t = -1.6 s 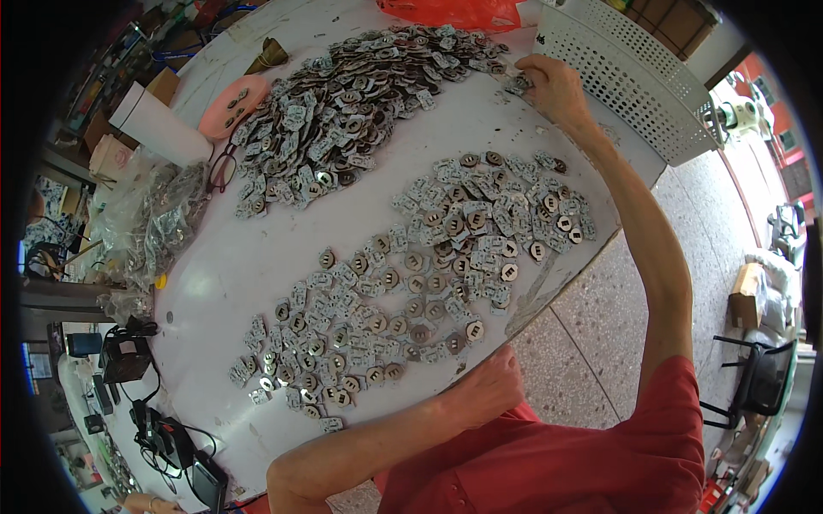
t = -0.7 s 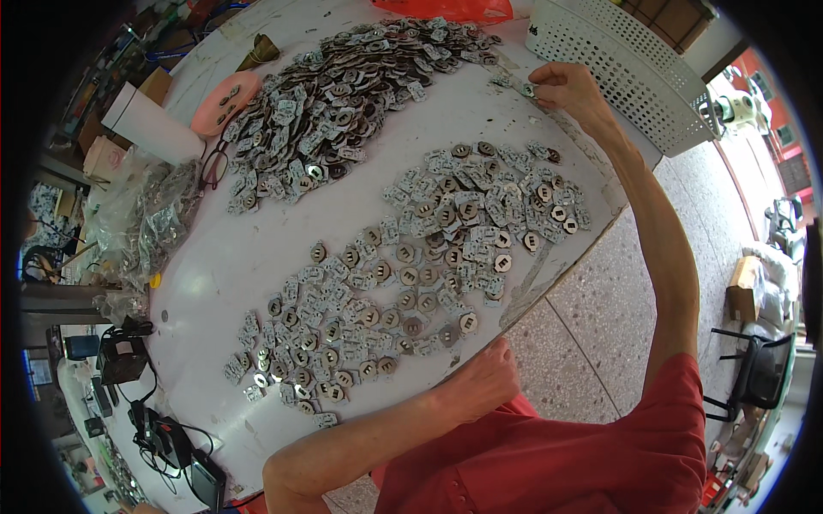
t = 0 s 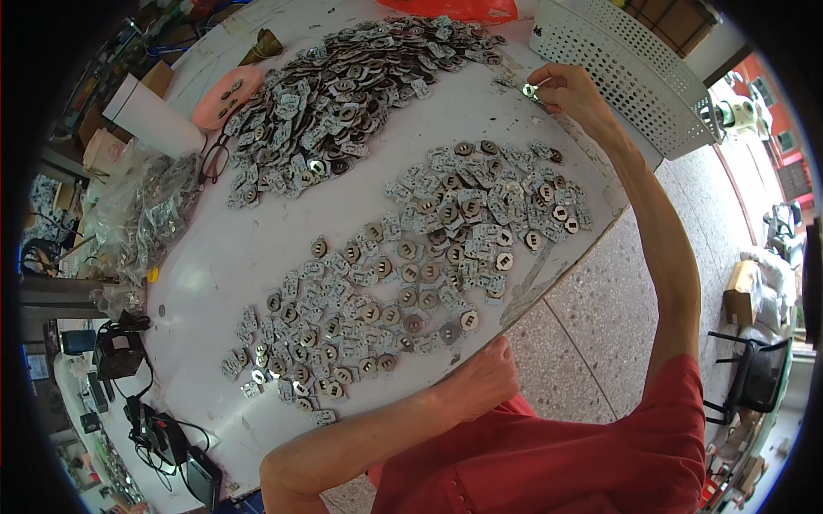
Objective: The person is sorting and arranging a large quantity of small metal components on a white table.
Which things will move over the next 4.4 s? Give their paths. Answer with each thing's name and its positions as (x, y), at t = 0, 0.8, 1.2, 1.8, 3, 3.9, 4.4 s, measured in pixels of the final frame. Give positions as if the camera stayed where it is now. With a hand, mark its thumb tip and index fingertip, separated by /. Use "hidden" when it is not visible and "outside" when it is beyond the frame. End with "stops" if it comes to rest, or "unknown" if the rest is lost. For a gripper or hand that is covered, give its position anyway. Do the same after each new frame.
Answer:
small metal clasp plate: (530, 91) (507, 107) hidden hidden hidden hidden hidden
small metal clasp plate: hidden hidden hidden hidden (492, 55) (494, 75) (499, 69)
right hand: (536, 92)/(530, 84) (518, 102)/(508, 99) (504, 68)/(498, 55) (509, 56)/(504, 45) (487, 68)/(483, 50) (503, 83)/(498, 64) (504, 66)/(500, 59)

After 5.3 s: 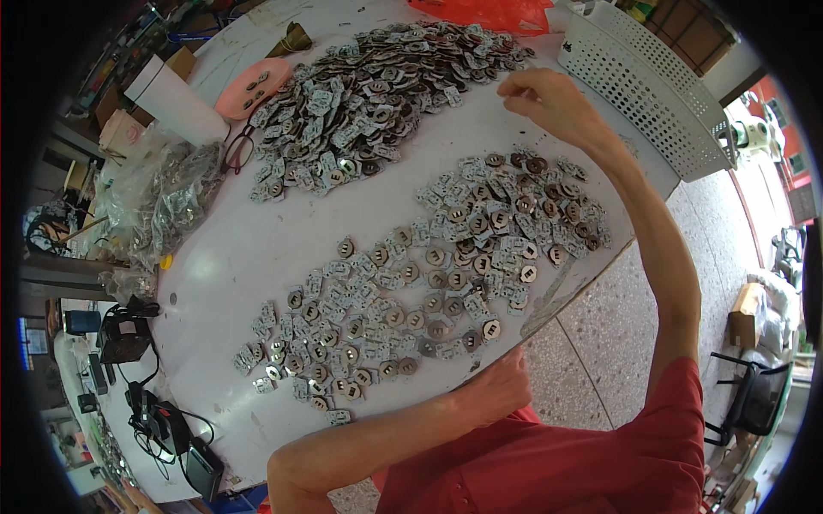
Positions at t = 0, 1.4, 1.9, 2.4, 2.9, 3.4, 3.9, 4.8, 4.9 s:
small metal clasp plate: hidden (511, 100) (531, 142) hidden hidden hidden hidden hidden hidden
small metal clasp plate: (453, 96) (453, 96) (453, 96) (453, 96) (457, 98) (527, 141) hidden hidden hidden
right hand: (511, 103)/(508, 94) (501, 90)/(500, 78) (543, 140)/(537, 130) (491, 94)/(490, 82) (463, 108)/(470, 97) (538, 171)/(539, 162) (517, 75)/(510, 59) (517, 94)/(517, 74) (519, 95)/(517, 74)

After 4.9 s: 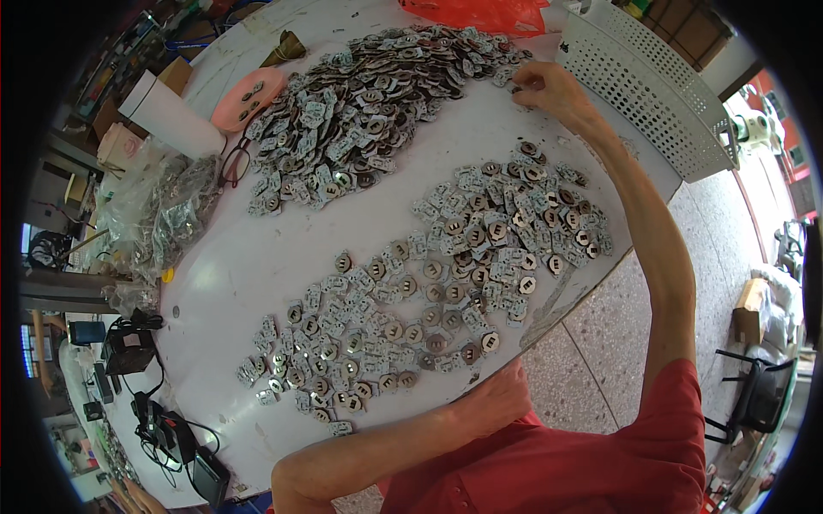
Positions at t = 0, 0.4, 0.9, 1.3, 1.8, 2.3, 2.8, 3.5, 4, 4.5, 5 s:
small metal clasp plate: (502, 78) (504, 94) (532, 147) hidden hidden hidden hidden hidden hidden hidden hidden
small metal clasp plate: hidden hidden hidden hidden hidden (518, 71) (544, 124) hidden hidden hidden hidden
small metal clasp plate: hidden hidden hidden hidden hidden hidden hidden (515, 53) (543, 85) hidden hidden
right hand: (516, 98)/(513, 76) (512, 102)/(503, 87) (544, 149)/(536, 137) (509, 77)/(507, 64) (518, 65)/(514, 52) (523, 76)/(517, 66) (547, 131)/(541, 118) (510, 62)/(515, 48) (535, 99)/(534, 82) (535, 181)/(524, 151) (490, 83)/(482, 66)

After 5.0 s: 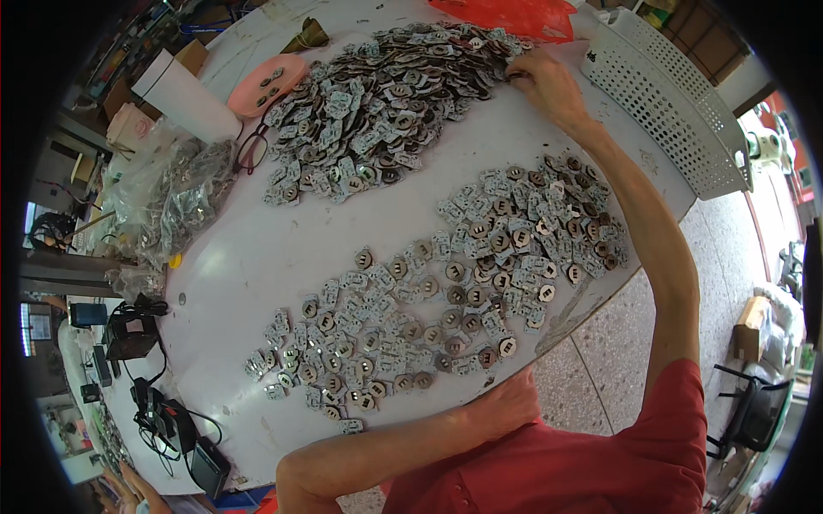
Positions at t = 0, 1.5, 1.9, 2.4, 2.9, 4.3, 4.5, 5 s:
small metal clasp plate: hidden hidden (527, 81) (546, 87) (536, 93) hidden hidden hidden
small metal clasp plate: hidden hidden hidden hidden hidden (509, 76) (515, 79) (537, 99)
right hand: (516, 85)/(509, 68) (537, 165)/(527, 139) (535, 96)/(532, 81) (548, 95)/(540, 77) (540, 105)/(530, 84) (515, 83)/(499, 69) (520, 84)/(510, 71) (544, 91)/(539, 86)

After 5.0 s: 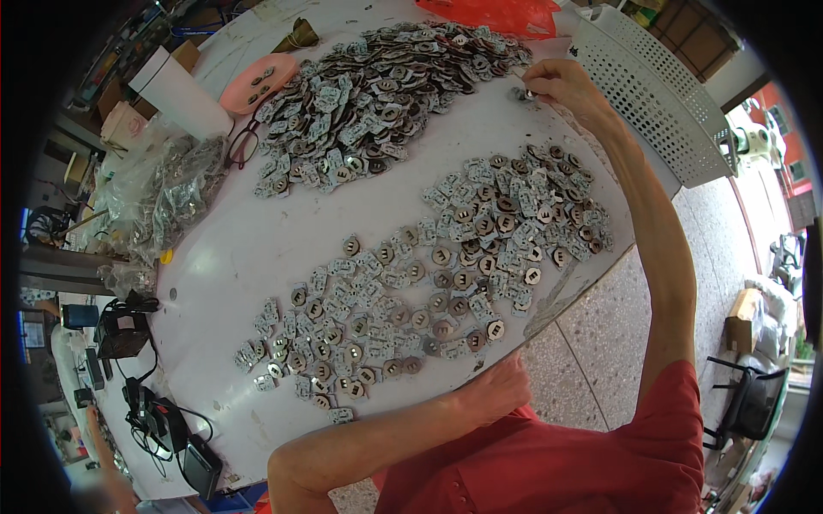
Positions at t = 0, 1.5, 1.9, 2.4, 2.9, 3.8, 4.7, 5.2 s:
small metal clasp plate: hidden hidden (505, 68) (531, 85) (508, 206) hidden hidden hidden
small metal clasp plate: hidden hidden hidden hidden hidden (513, 85) (515, 107) hidden
right hand: (529, 86)/(524, 81) (519, 94)/(521, 79) (517, 77)/(503, 62) (530, 88)/(528, 79) (526, 190)/(518, 174) (522, 97)/(526, 89) (520, 118)/(521, 101) (522, 157)/(514, 144)

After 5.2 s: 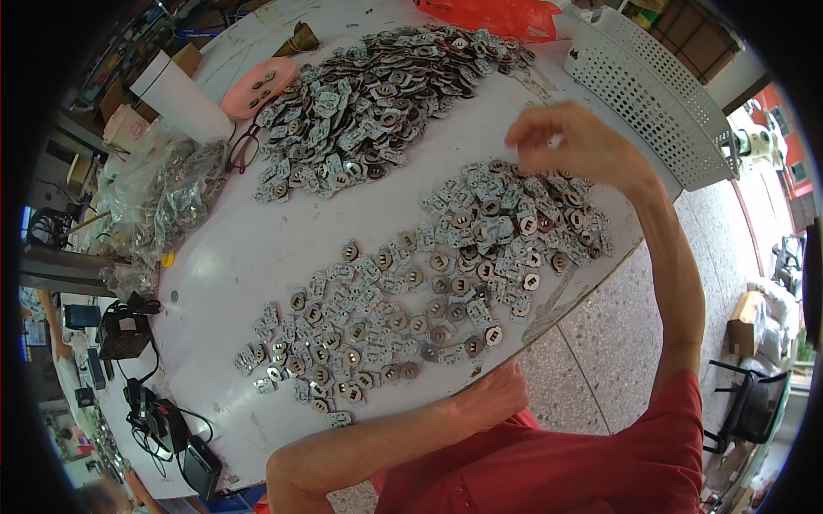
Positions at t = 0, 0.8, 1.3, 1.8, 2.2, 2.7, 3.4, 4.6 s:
small metal clasp plate: hidden (509, 76) (506, 93) (527, 92) (530, 100) hidden hidden hidden
right hand: (526, 163)/(518, 150) (506, 85)/(508, 72) (514, 97)/(510, 81) (537, 96)/(536, 86) (536, 110)/(535, 99) (538, 113)/(540, 109) (524, 76)/(525, 62) (537, 89)/(536, 74)

